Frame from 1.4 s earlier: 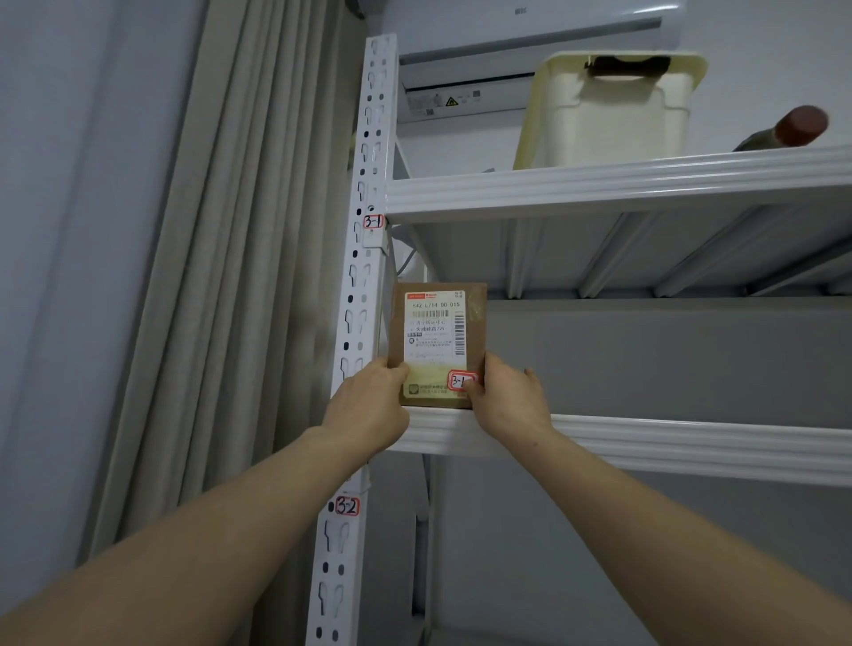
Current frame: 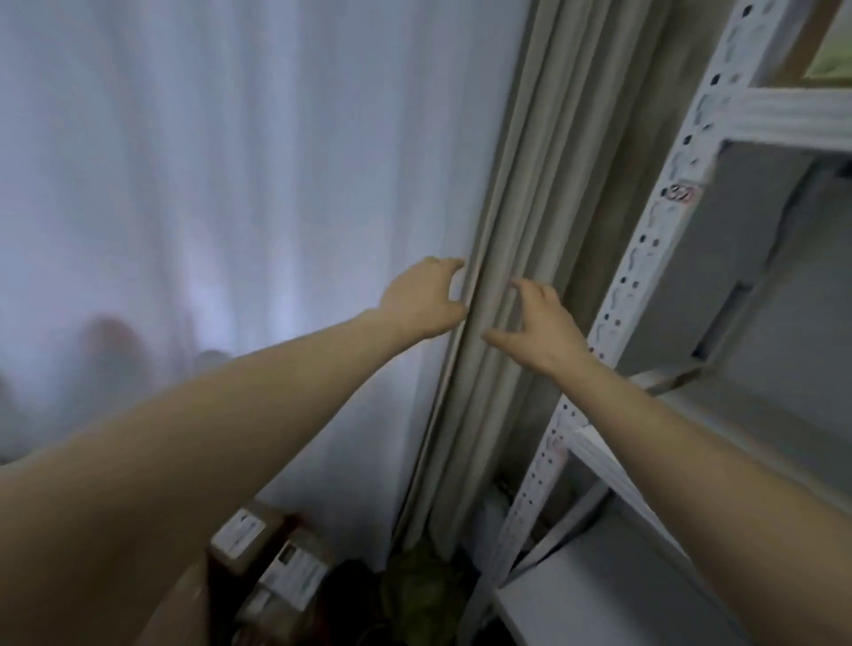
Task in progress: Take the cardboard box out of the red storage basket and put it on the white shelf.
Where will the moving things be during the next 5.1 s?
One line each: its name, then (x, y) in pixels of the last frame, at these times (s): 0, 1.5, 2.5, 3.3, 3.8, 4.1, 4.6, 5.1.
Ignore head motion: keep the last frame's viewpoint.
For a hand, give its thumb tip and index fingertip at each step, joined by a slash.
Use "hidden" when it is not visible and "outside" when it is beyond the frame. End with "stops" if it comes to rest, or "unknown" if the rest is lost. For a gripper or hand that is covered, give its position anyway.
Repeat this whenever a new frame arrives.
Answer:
small crumpled cardboard box (3-1-8): hidden outside outside (200, 429) (473, 507) (609, 538) (712, 538) outside
left hand: (459, 302)/(459, 253) outside outside (157, 423)/(183, 386) (426, 564)/(446, 494) (555, 600)/(576, 513) (650, 576)/(666, 516) outside
right hand: (480, 328)/(513, 275) (13, 479)/(12, 488) outside/(12, 404) (223, 437)/(246, 401) (513, 560)/(532, 487) (662, 598)/(680, 531) (777, 604)/(801, 542) outside

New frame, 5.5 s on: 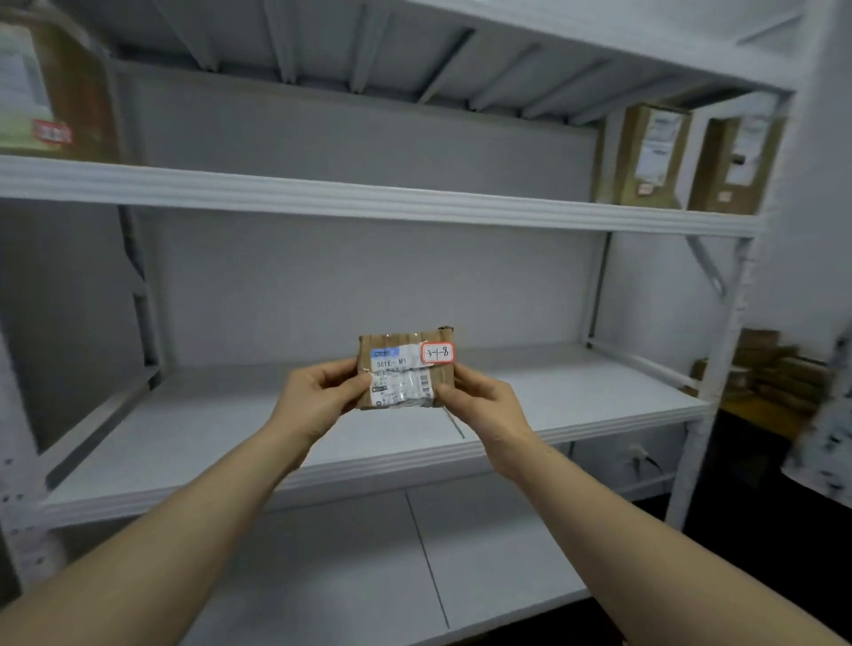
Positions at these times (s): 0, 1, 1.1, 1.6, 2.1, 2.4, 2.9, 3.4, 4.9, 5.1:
small crumpled cardboard box (3-1-8): (406, 369) (796, 199) (787, 196) (781, 179) (773, 180) (767, 181) (737, 185) (749, 186) (740, 186) (741, 186)
left hand: (368, 379)/(373, 354) (726, 230)/(737, 157) (713, 220)/(724, 156) (654, 188)/(625, 165) (630, 179)/(615, 171) (623, 180)/(614, 174) (609, 181)/(592, 170) (626, 175)/(601, 171) (634, 173)/(618, 166) (635, 173)/(619, 166)
right hand: (437, 395)/(427, 366) (776, 217)/(772, 211) (790, 212)/(787, 207) (764, 184)/(764, 181) (736, 180)/(732, 180) (726, 182)/(722, 182) (709, 184)/(706, 186) (701, 178)/(717, 151) (694, 170)/(686, 164) (695, 170)/(686, 164)

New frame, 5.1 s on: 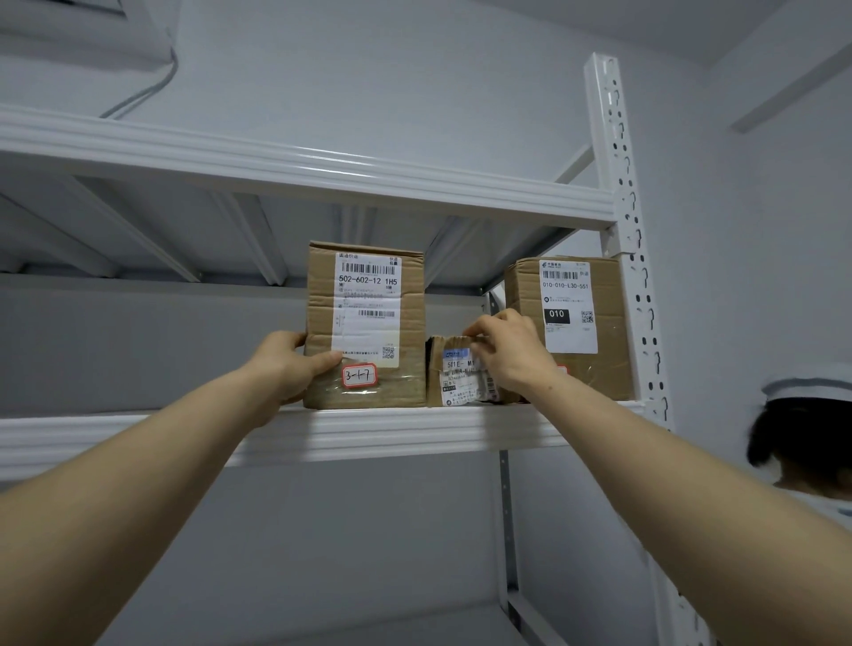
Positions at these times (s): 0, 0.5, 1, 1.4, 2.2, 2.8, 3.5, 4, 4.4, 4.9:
left hand: (343, 350)/(334, 340) (346, 351)/(340, 344) (337, 349)/(285, 328) (109, 402)/(78, 345) unknown
right hand: (472, 338)/(464, 328) (476, 339)/(469, 326) (445, 335)/(452, 303) (126, 465)/(166, 395) unknown

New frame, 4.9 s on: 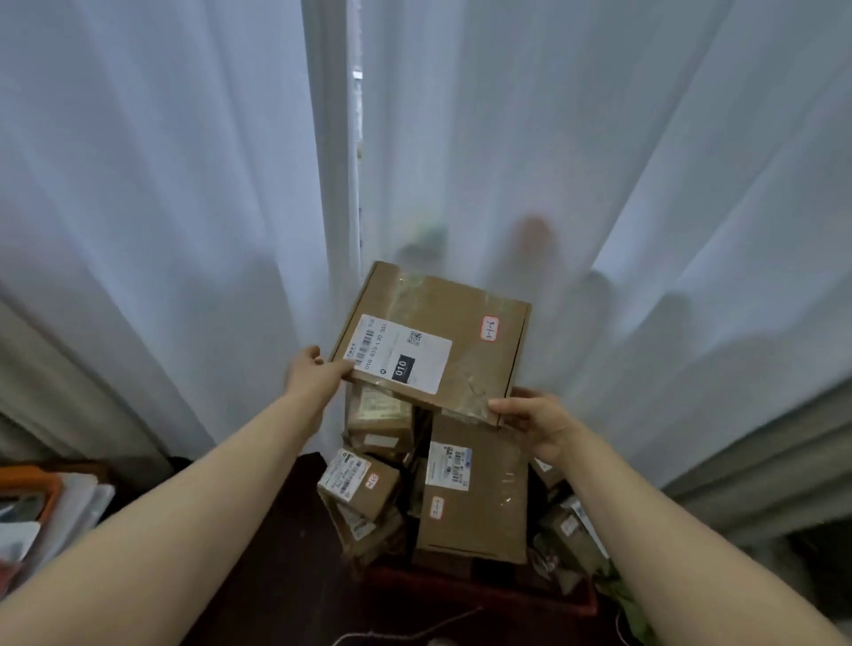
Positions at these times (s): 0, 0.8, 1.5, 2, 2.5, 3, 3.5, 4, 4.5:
large flat cardboard box with 010 label (3-1-6): (433, 341) (843, 468) hidden hidden hidden hidden hidden hidden hidden
left hand: (350, 363)/(321, 353) (765, 540)/(722, 486) unknown
right hand: (486, 410)/(485, 399) outside unknown

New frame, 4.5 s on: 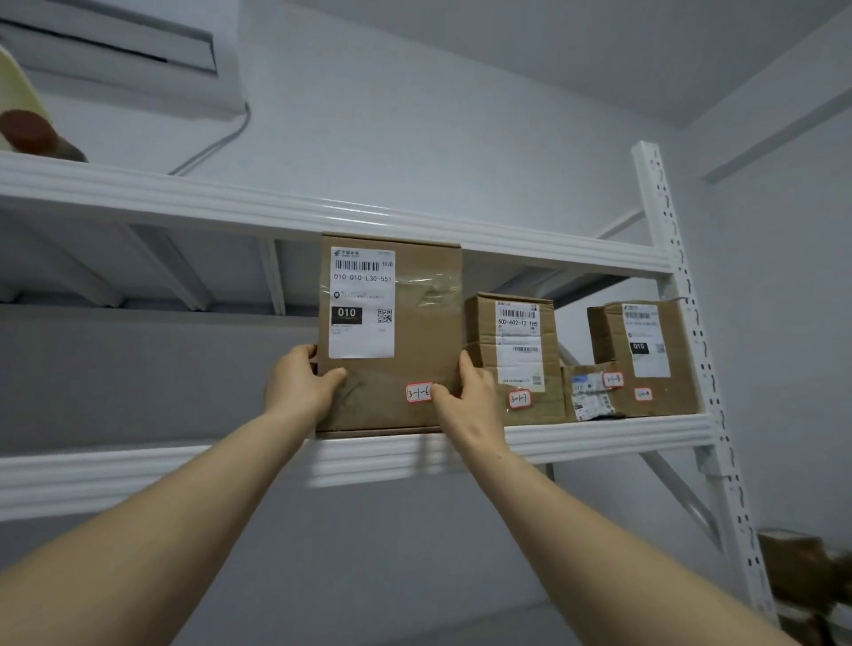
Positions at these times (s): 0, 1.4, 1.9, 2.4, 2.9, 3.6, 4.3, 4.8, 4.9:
large flat cardboard box with 010 label (3-1-6): (390, 334) (409, 344) (413, 342) (417, 342) (420, 341) (417, 343) (392, 358) (392, 358) hidden
left hand: (342, 367)/(324, 350) (376, 411)/(364, 400) (376, 409)/(367, 400) (361, 412)/(359, 391) (365, 417)/(361, 390) (371, 412)/(360, 391) (363, 407)/(322, 371) outside outside
right hand: (436, 385)/(456, 348) (442, 398)/(433, 372) (449, 410)/(436, 375) (449, 428)/(437, 383) (445, 426)/(442, 388) (429, 438)/(429, 399) (423, 449)/(419, 399) outside/(115, 614) outside

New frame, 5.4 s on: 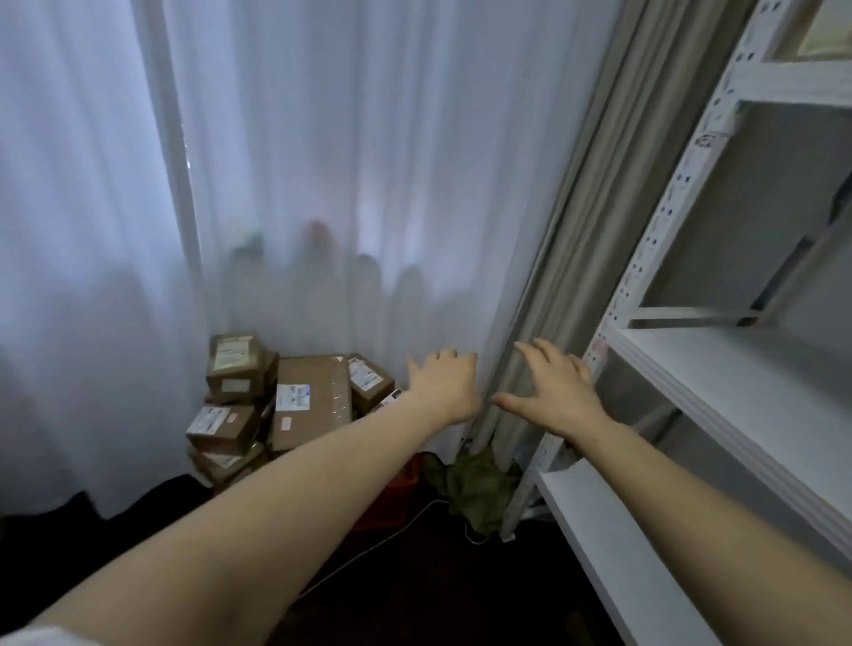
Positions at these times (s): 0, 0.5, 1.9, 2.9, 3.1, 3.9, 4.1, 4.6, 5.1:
taped cardboard box with yellowish label (3-1-3): (234, 365) (234, 365) (232, 352) (324, 323) (345, 327) (371, 229) (378, 212) (388, 185) (442, 151)
left hand: (483, 394)/(472, 351) (298, 404)/(287, 390) (212, 368)/(213, 371) (300, 305)/(282, 307) (323, 302)/(326, 273) (353, 228)/(360, 236) (357, 213)/(367, 217) (360, 218)/(375, 187) (402, 181)/(414, 167)
right hand: (489, 390)/(515, 334) (336, 377)/(353, 353) (246, 356)/(250, 360) (341, 307)/(353, 290) (357, 298)/(364, 264) (376, 244)/(399, 233) (386, 243)/(401, 212) (398, 218)/(418, 188) (444, 193)/(471, 161)

